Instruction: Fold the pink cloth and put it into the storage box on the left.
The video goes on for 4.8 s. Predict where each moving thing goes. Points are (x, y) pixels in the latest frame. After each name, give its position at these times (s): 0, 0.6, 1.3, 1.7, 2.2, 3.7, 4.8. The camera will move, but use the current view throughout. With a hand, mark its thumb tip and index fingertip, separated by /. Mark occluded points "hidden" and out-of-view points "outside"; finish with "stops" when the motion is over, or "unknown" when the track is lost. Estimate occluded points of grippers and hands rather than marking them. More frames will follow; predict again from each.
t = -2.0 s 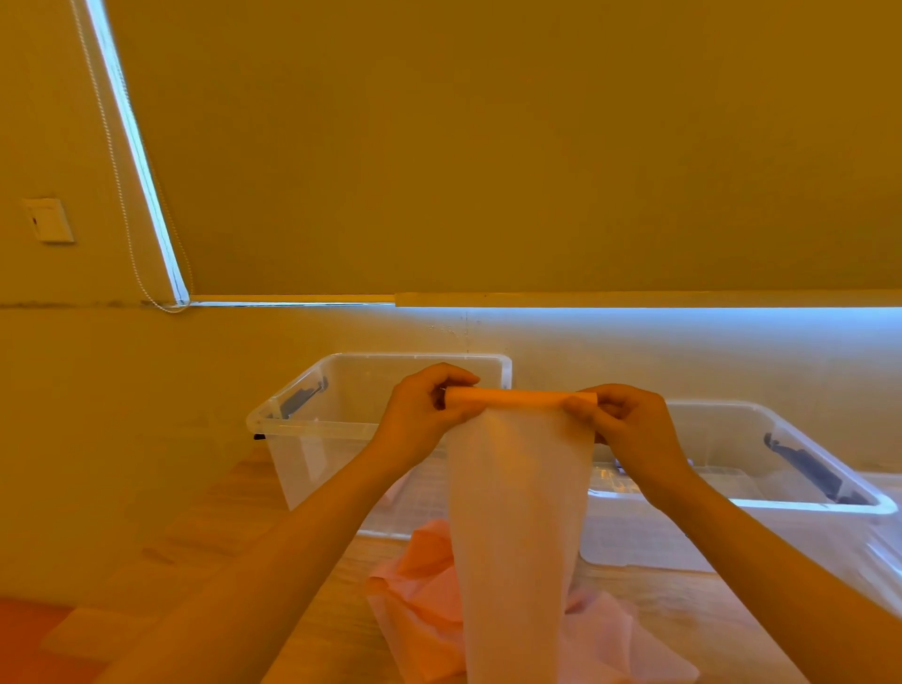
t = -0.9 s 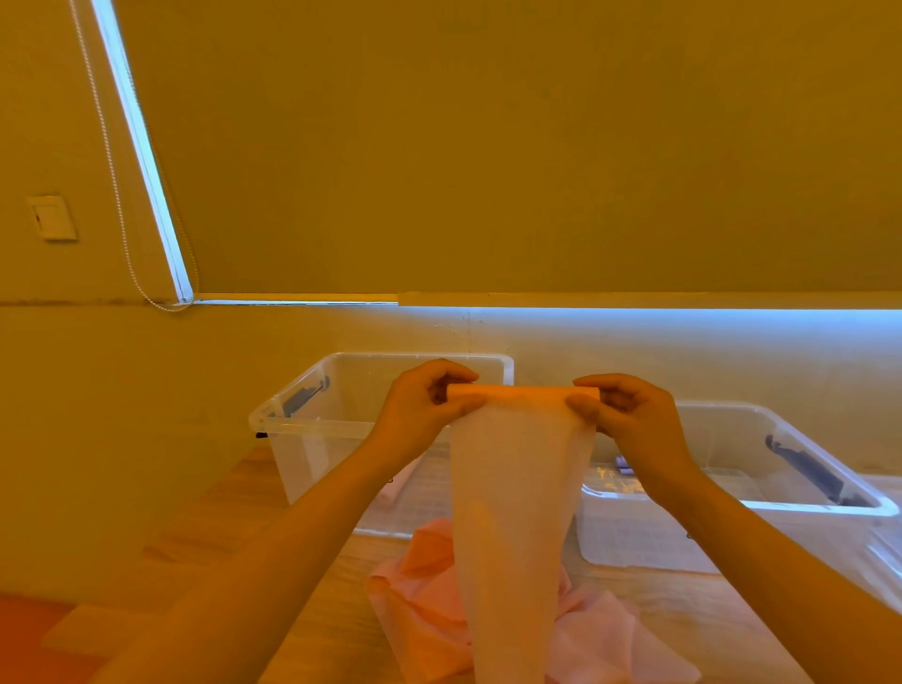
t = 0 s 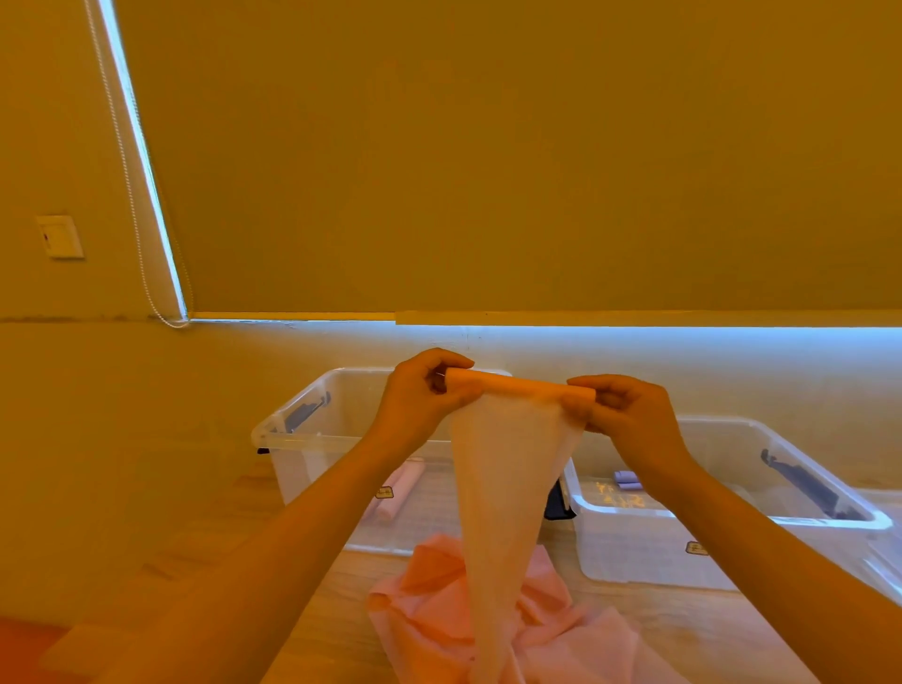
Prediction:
pink cloth strip: (510, 468) (529, 352) (541, 251) (533, 273) (548, 342) (545, 474) (548, 478)
left hand: (476, 381)/(472, 362) (481, 249)/(472, 229) (493, 14)/(487, 6) (487, 51)/(481, 59) (504, 163)/(493, 169) (495, 348)/(491, 334) (495, 354)/(489, 347)
right hand: (568, 394)/(570, 377) (577, 236)/(583, 219) outside (607, 61)/(616, 56) (609, 155)/(610, 164) (581, 350)/(584, 345) (583, 356)/(583, 351)

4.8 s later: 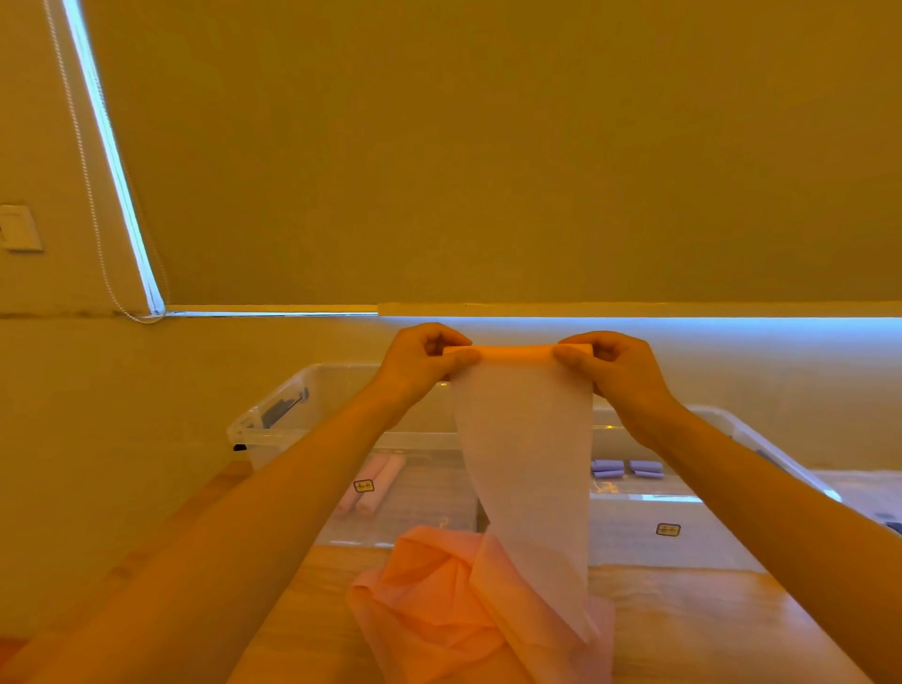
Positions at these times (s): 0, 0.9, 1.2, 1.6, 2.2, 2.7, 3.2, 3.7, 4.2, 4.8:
pink cloth strip: (526, 465) (539, 466) (541, 464) (537, 468) (546, 467) (543, 474) (540, 477) (542, 477) (537, 482) (540, 499)
left hand: (474, 346)/(468, 339) (484, 350)/(479, 338) (482, 348)/(480, 342) (482, 355)/(476, 348) (473, 362)/(468, 338) (488, 381)/(482, 362) (478, 389)/(478, 363) (481, 398)/(479, 372) (467, 398)/(467, 379) (472, 424)/(470, 400)
right hand: (559, 347)/(559, 341) (566, 353)/(571, 342) (568, 354)/(573, 340) (566, 358)/(572, 350) (556, 365)/(564, 344) (556, 373)/(560, 365) (549, 387)/(561, 375) (547, 388)/(561, 376) (560, 389)/(562, 373) (555, 403)/(560, 391)

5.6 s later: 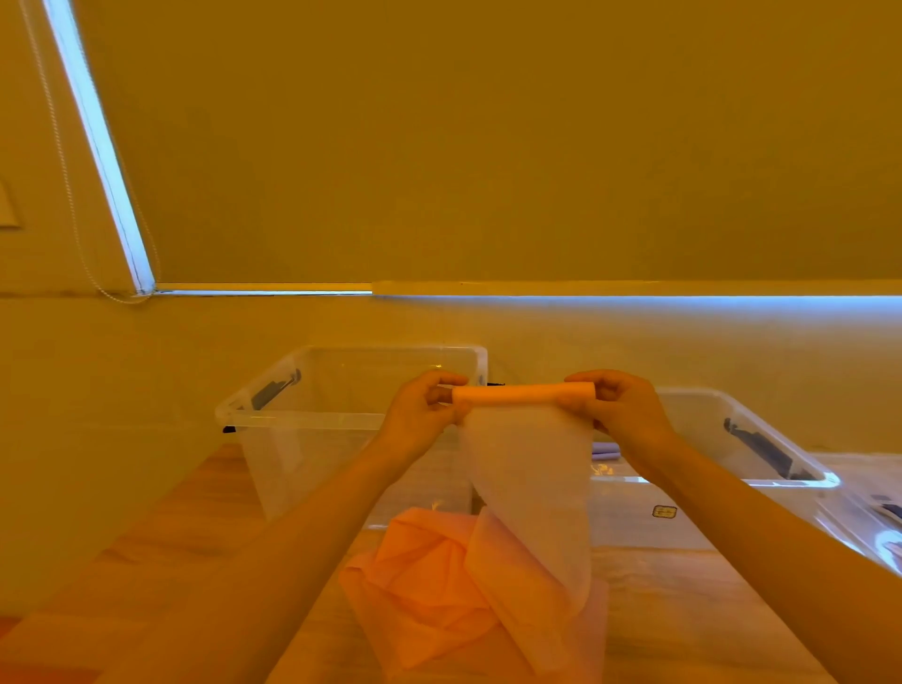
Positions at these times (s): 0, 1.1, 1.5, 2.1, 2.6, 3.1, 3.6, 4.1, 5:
pink cloth strip: (533, 482) (525, 477) (523, 474) (520, 477) (519, 473) (520, 472) (516, 474) (508, 474) (509, 478)
left hand: (468, 399)/(467, 379) (462, 387)/(460, 371) (465, 394)/(459, 377) (462, 388)/(461, 376) (460, 387)/(454, 375) (459, 392)/(450, 371) (461, 394)/(457, 374) (455, 387)/(449, 376) (459, 394)/(453, 377)

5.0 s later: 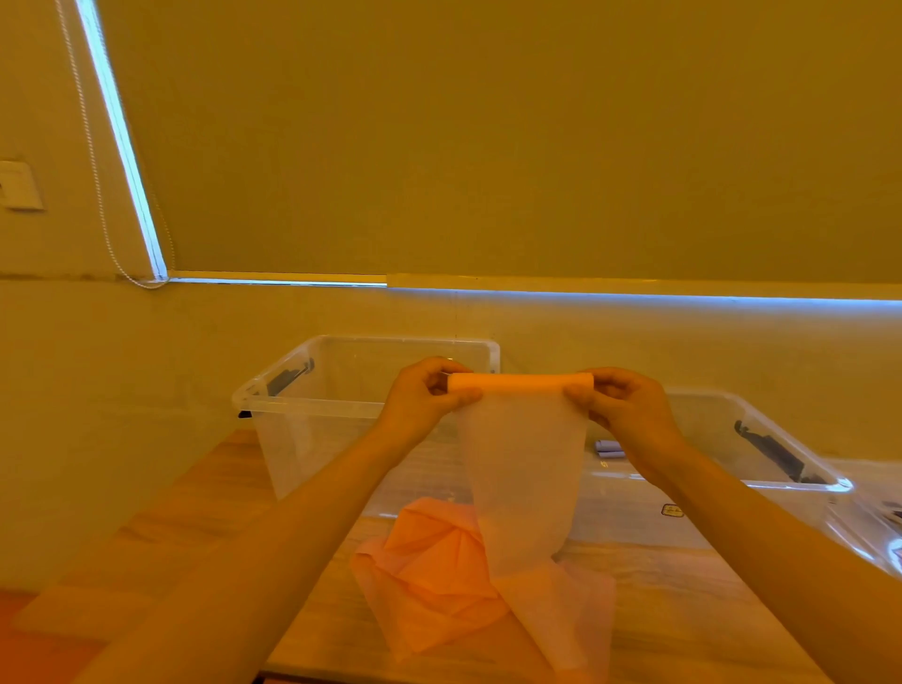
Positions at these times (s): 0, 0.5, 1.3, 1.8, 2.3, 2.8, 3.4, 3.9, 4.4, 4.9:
pink cloth strip: (523, 471) (520, 473) (526, 474) (528, 472) (521, 469) (516, 462) (510, 458) (509, 458) (498, 457) (497, 460)
right hand: (570, 388)/(574, 372) (569, 386)/(573, 365) (568, 391)/(572, 365) (567, 392)/(573, 367) (565, 393)/(572, 369) (565, 395)/(567, 378) stops

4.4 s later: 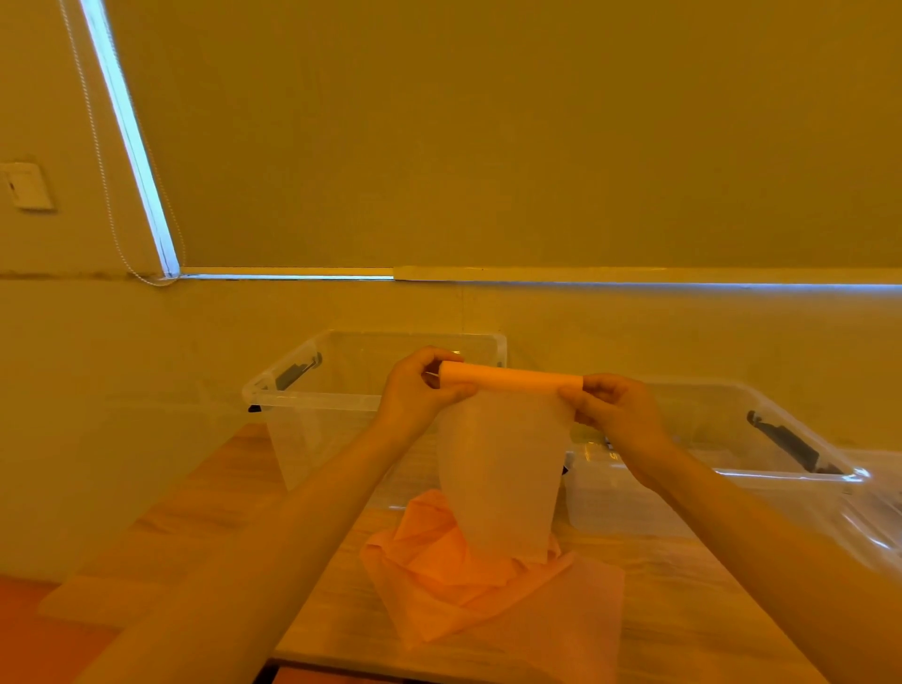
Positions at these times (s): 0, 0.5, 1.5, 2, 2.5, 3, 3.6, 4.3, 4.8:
pink cloth strip: (505, 448) (503, 452) (510, 439) (511, 441) (510, 435) (513, 429) (520, 424) (515, 421) (518, 415)
left hand: (471, 385)/(458, 359) (473, 384)/(463, 365) (469, 383)/(463, 369) (471, 387)/(465, 375) stops
right hand: (563, 388)/(565, 378) (568, 386)/(568, 373) (566, 385)/(567, 374) (562, 397)/(566, 377) (559, 401)/(564, 375) (556, 407)/(561, 384) (560, 396)/(561, 387) (552, 413)/(557, 387) (550, 414)/(556, 390)

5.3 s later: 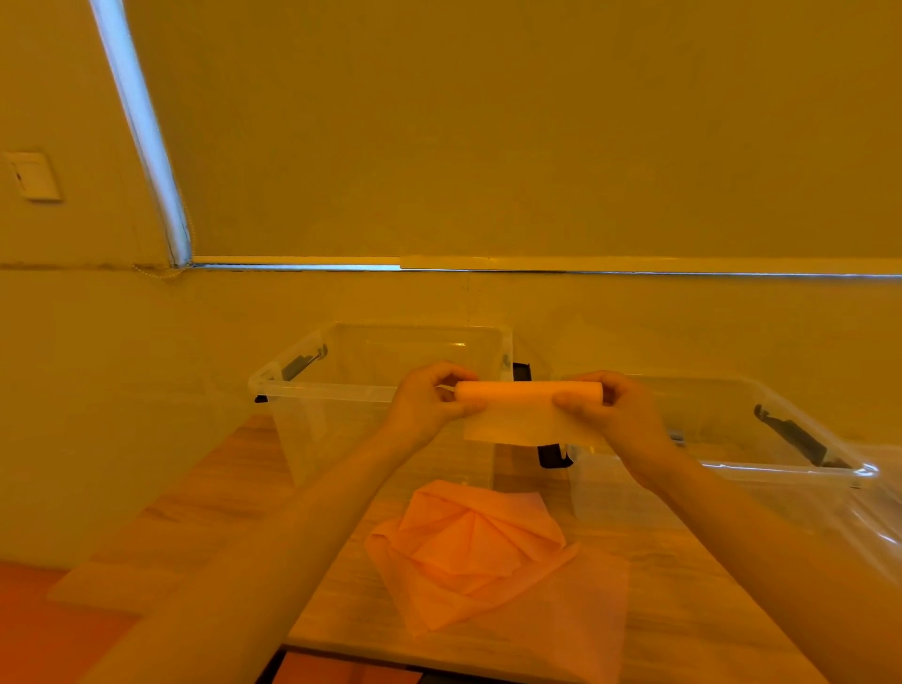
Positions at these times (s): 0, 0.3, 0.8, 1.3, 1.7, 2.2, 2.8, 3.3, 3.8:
pink cloth strip: (528, 405) (531, 400) (528, 394) (534, 386) (526, 393) (509, 400) (491, 414) (431, 335) (416, 379)
left hand: (480, 400)/(477, 376) (479, 391)/(479, 377) (475, 388)/(471, 376) (488, 401)/(482, 387) (474, 416)/(477, 393) (452, 408)/(456, 378) (450, 363)/(450, 353) (414, 292)/(415, 279) (413, 347)/(417, 338)
right hand: (556, 396)/(565, 380) (558, 391)/(570, 370) (559, 397)/(569, 370) (570, 383)/(574, 361) (563, 388)/(565, 362) (566, 379)/(549, 389) (507, 445)/(500, 411) (434, 342)/(441, 338) (416, 394)/(411, 385)

